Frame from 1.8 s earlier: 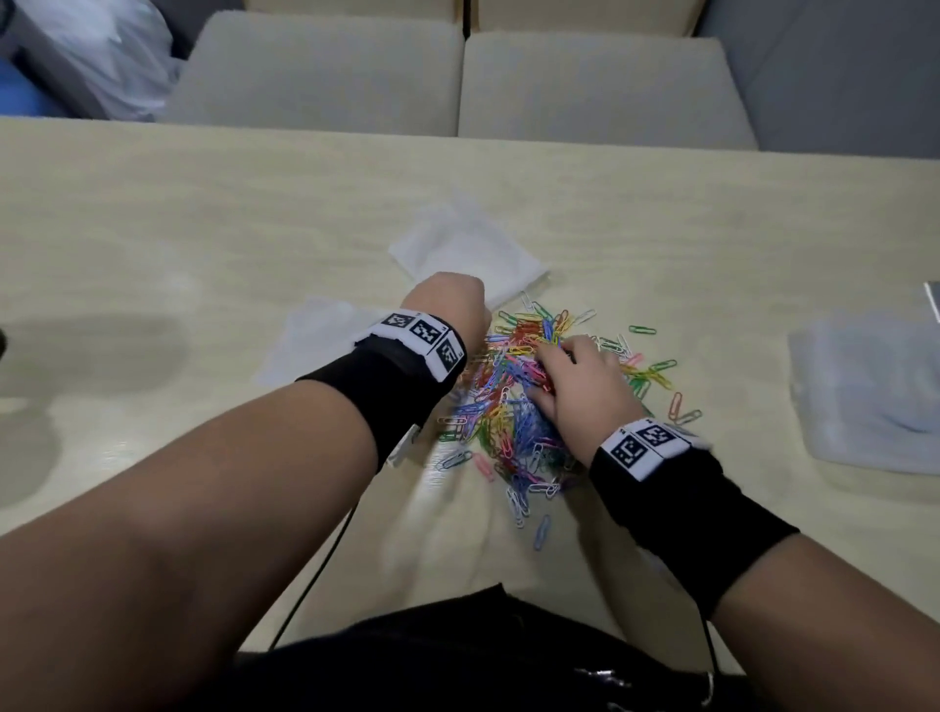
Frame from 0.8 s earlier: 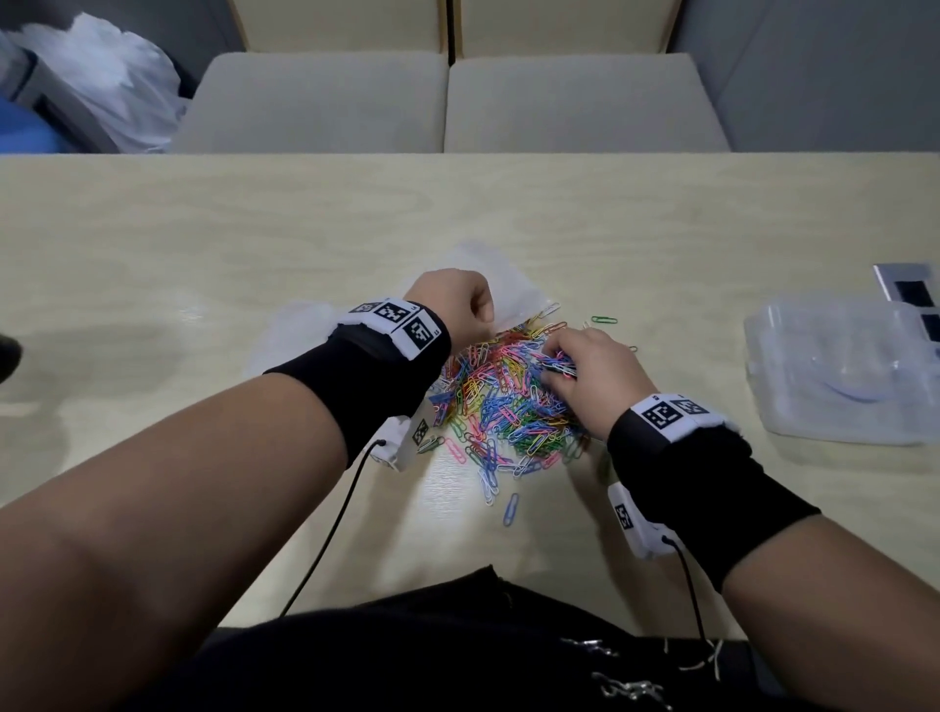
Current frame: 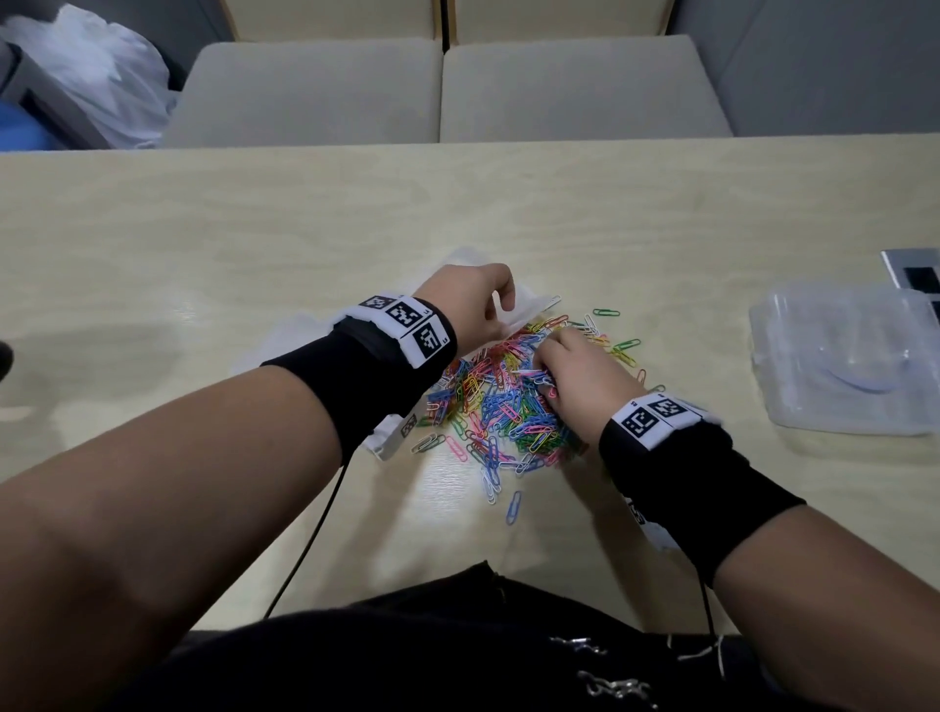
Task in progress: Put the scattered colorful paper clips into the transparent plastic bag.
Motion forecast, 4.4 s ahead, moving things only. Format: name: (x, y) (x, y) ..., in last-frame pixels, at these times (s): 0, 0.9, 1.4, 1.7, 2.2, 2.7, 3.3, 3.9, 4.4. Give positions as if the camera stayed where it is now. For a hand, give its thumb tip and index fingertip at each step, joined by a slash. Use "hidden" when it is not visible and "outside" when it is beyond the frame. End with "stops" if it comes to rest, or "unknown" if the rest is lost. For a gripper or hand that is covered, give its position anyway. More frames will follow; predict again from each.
small transparent plastic bag: (492, 294) (500, 290) (513, 276) (513, 272) (519, 288) (452, 287) (510, 295) (503, 294) (501, 308)
pile of colorful paper clips: (508, 396) (508, 397) (509, 392) (509, 391) (529, 395) (528, 397) (528, 397) (527, 389) (504, 395)
left hand: (508, 327)/(506, 304) (482, 282)/(506, 277) (499, 293)/(517, 272) (505, 287)/(513, 267) (517, 315)/(518, 271) (540, 320)/(549, 286) (517, 310)/(532, 261) (486, 309)/(516, 266) (489, 322)/(512, 278)
right hand: (552, 382)/(536, 362) (565, 378)/(529, 335) (524, 391)/(569, 322) (548, 377)/(551, 348) (564, 296)/(577, 278) (532, 309)/(555, 330) (545, 296)/(522, 282) (587, 486)/(642, 404) (531, 407)/(583, 336)

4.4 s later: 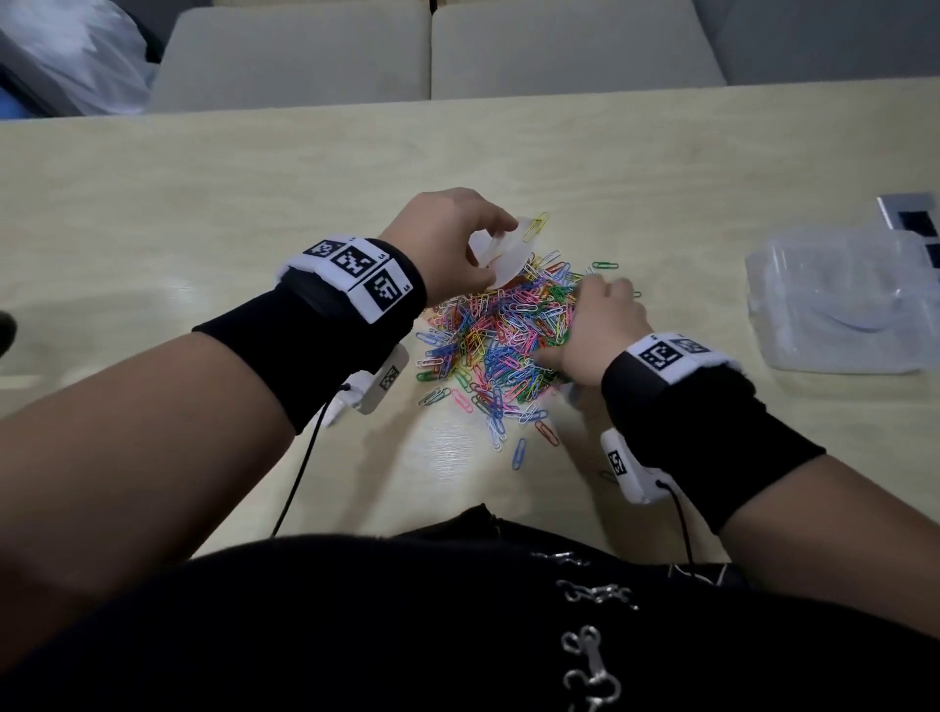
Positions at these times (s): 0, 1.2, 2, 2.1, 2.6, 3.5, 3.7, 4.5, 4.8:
small transparent plastic bag: (502, 255) (492, 247) (509, 250) (513, 251) (518, 257) (474, 245) (470, 248) (515, 248) (514, 249)
left hand: (492, 269)/(513, 226) (484, 267)/(498, 217) (505, 270)/(513, 217) (510, 272)/(515, 220) (526, 274)/(534, 234) (460, 231)/(488, 197) (461, 229)/(485, 199) (523, 253)/(527, 206) (521, 254)/(529, 216)
right hand: (533, 357)/(583, 287) (537, 267)/(545, 244) (554, 261)/(556, 253) (550, 242)/(554, 235) (531, 244)/(541, 251) (475, 344)/(505, 262) (498, 335)/(494, 291) (525, 239)/(534, 249) (526, 254)/(524, 246)

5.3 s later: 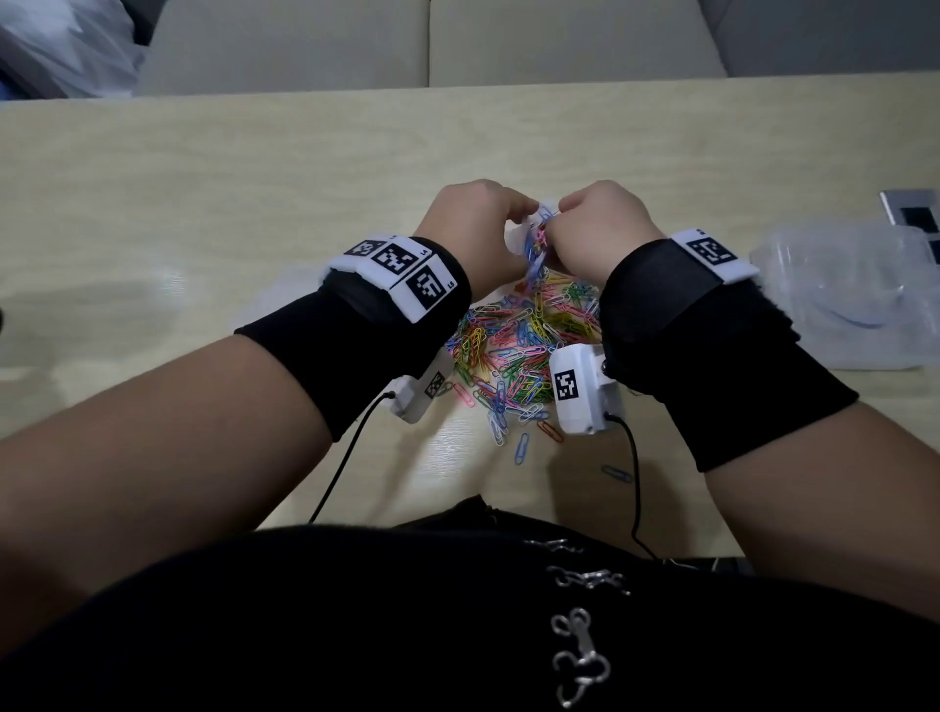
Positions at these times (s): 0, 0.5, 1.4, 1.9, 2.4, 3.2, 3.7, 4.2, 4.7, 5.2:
small transparent plastic bag: (521, 238) (517, 242) (509, 243) (493, 242) (506, 249) (538, 248) (531, 254) (527, 253) (495, 242) (490, 232)
pile of colorful paper clips: (524, 342) (524, 342) (524, 342) (522, 333) (513, 327) (525, 342) (525, 342) (525, 342) (517, 326) (500, 330)
left hand: (522, 248)/(538, 198) (509, 249)/(528, 198) (507, 247)/(524, 194) (483, 241)/(500, 192) (497, 255)/(518, 203) (533, 270)/(543, 216) (531, 267)/(551, 215) (534, 266)/(551, 206) (490, 253)/(508, 190) (483, 244)/(501, 178)
right hand: (559, 224)/(556, 223) (563, 217)/(566, 194) (545, 216)/(527, 201) (530, 410)/(615, 302) (567, 331)/(575, 317) (537, 259)/(551, 262) unknown

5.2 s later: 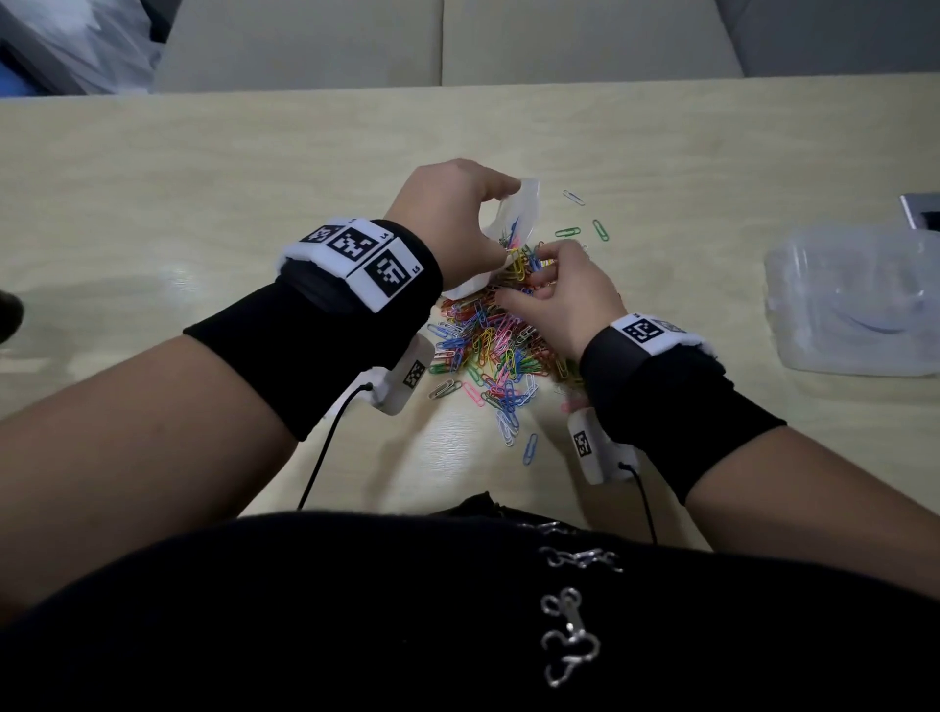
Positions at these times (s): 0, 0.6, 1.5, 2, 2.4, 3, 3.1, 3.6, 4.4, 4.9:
small transparent plastic bag: (504, 232) (485, 227) (492, 206) (513, 243) (544, 264) (530, 263) (527, 257) (483, 229) (526, 255) (532, 269)
pile of colorful paper clips: (511, 330) (515, 318) (505, 338) (537, 347) (537, 347) (537, 347) (537, 347) (501, 343) (532, 353) (532, 353)
left hand: (496, 244)/(515, 178) (469, 222)/(489, 159) (478, 217)/(492, 153) (499, 260)/(515, 198) (548, 283)/(567, 228) (529, 281)/(542, 224) (523, 272)/(532, 230) (448, 186)/(477, 186) (504, 260)/(523, 237) (528, 266)/(550, 228)
right hand: (499, 288)/(535, 252) (578, 206)/(567, 193) (527, 309)/(534, 291) (567, 262)/(575, 260) (549, 257)/(556, 262) (559, 239)/(558, 236) (557, 233)/(549, 235) (499, 350)/(585, 292) (570, 269)/(586, 256) (544, 264)/(561, 264)

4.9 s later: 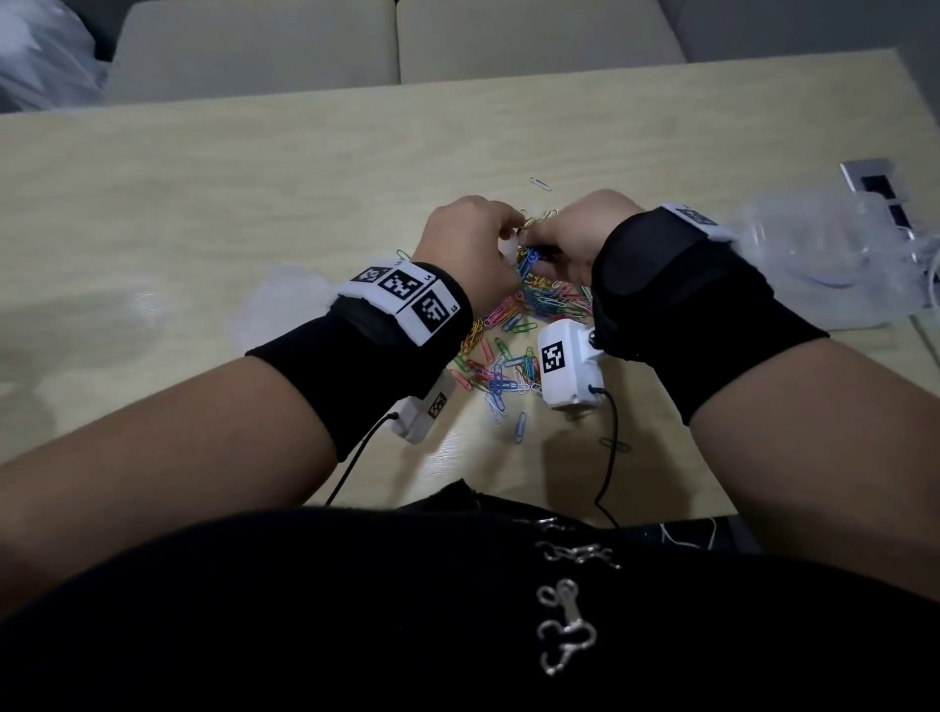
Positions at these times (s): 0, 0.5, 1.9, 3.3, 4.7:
small transparent plastic bag: (508, 250) (503, 241) (397, 205) (383, 210) (477, 260)
pile of colorful paper clips: (517, 335) (517, 335) (493, 332) (543, 302) (534, 319)
left hand: (504, 246)/(522, 209) (494, 240)/(509, 201) (378, 159)/(390, 117) (360, 170)/(369, 124) (463, 269)/(489, 232)
right hand: (519, 244)/(536, 242) (522, 222)/(512, 218) (444, 317)/(449, 287) (417, 373)/(408, 341) (502, 378)/(503, 298)

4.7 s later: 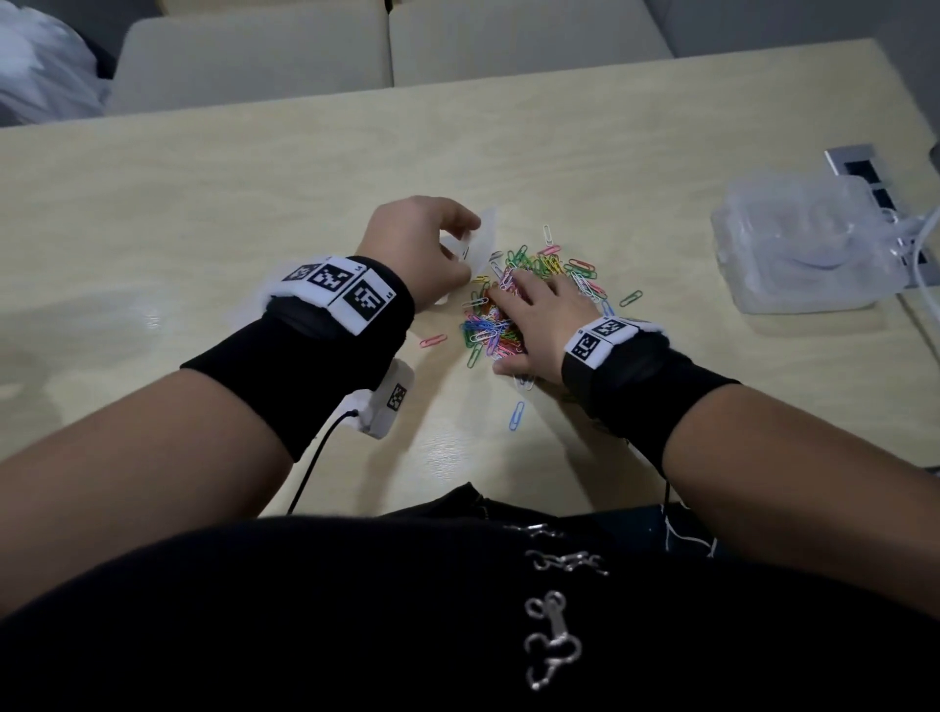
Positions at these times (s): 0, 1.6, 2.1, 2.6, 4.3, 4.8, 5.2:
small transparent plastic bag: (467, 250) (485, 288) (480, 268) (454, 261) (462, 267) stops
left hand: (453, 258)/(478, 222) (477, 239)/(488, 255) (461, 231)/(472, 249) (444, 215)/(450, 227) (452, 214)/(460, 228) (449, 221)/(458, 234) (449, 225)/(456, 238)
right hand: (496, 367)/(496, 289) (511, 238)/(505, 236) (537, 234)/(531, 224) (534, 286)/(536, 272) unknown

